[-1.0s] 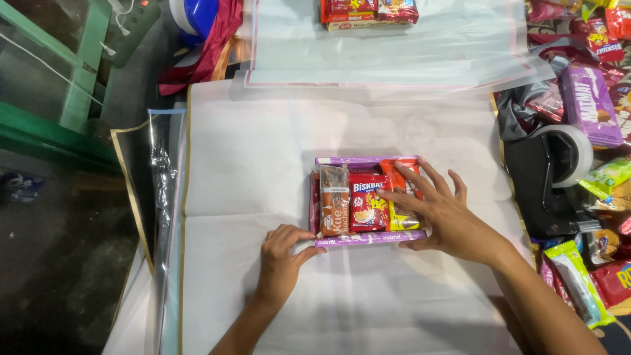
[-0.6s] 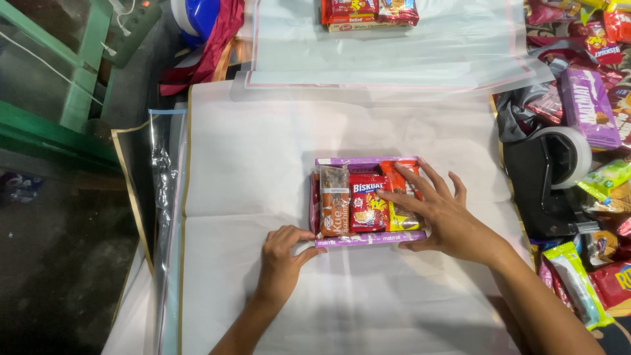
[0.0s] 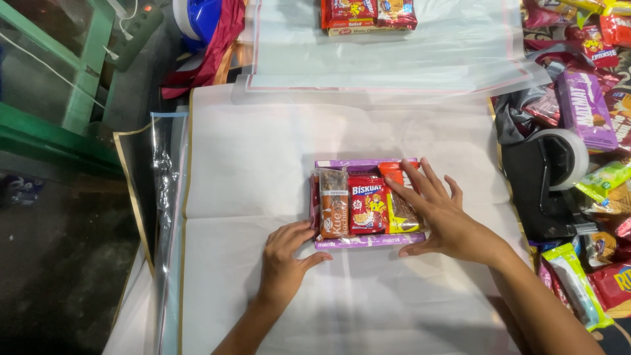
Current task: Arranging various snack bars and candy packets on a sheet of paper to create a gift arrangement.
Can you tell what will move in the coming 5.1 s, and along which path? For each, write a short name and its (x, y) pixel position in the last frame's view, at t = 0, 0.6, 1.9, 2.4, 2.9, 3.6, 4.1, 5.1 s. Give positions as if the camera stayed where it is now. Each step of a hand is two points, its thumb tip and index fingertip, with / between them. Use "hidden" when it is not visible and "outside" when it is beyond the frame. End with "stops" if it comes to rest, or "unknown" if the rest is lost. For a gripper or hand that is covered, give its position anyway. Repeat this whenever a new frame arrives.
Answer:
left hand: (330, 257)/(314, 231) (311, 237)/(309, 213) (322, 248)/(326, 224) (321, 248)/(327, 225) (321, 246)/(327, 226) (323, 248)/(327, 226) (323, 249)/(324, 223) (334, 260)/(339, 237)
right hand: (398, 258)/(388, 181) (404, 214)/(415, 152) (401, 224)/(389, 204) (397, 221)/(384, 201) (386, 220)/(374, 196) (400, 212)/(392, 207) (401, 215)/(387, 203) (382, 248)/(361, 232)

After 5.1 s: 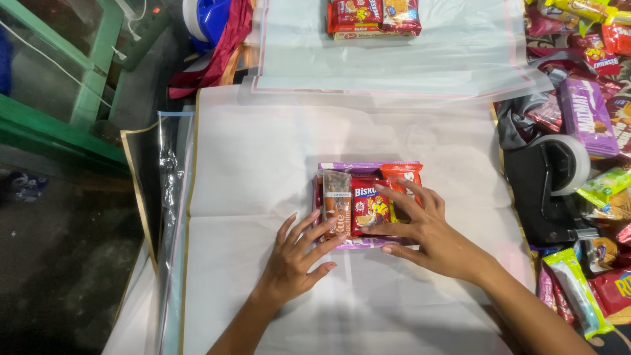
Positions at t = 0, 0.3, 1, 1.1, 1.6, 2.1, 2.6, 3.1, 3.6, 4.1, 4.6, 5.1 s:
left hand: (336, 261)/(342, 238) (336, 262)/(342, 238) (336, 260)/(337, 232) (336, 260)/(337, 232) (335, 257)/(327, 216) (289, 224)/(302, 196) (301, 187)/(294, 161) (332, 202)/(315, 154) (343, 207)/(345, 179) (333, 199)/(348, 181) (322, 190)/(327, 167) (322, 189)/(323, 165)
right hand: (383, 249)/(363, 233) (380, 248)/(365, 210) (398, 239)/(382, 198) (400, 239)/(384, 199) (409, 244)/(395, 198) (403, 231)/(393, 184) (410, 190)/(422, 151) (399, 198)/(426, 152) (393, 206)/(419, 152) (408, 211)/(383, 193) (404, 204)/(396, 173) (403, 203)/(397, 171)

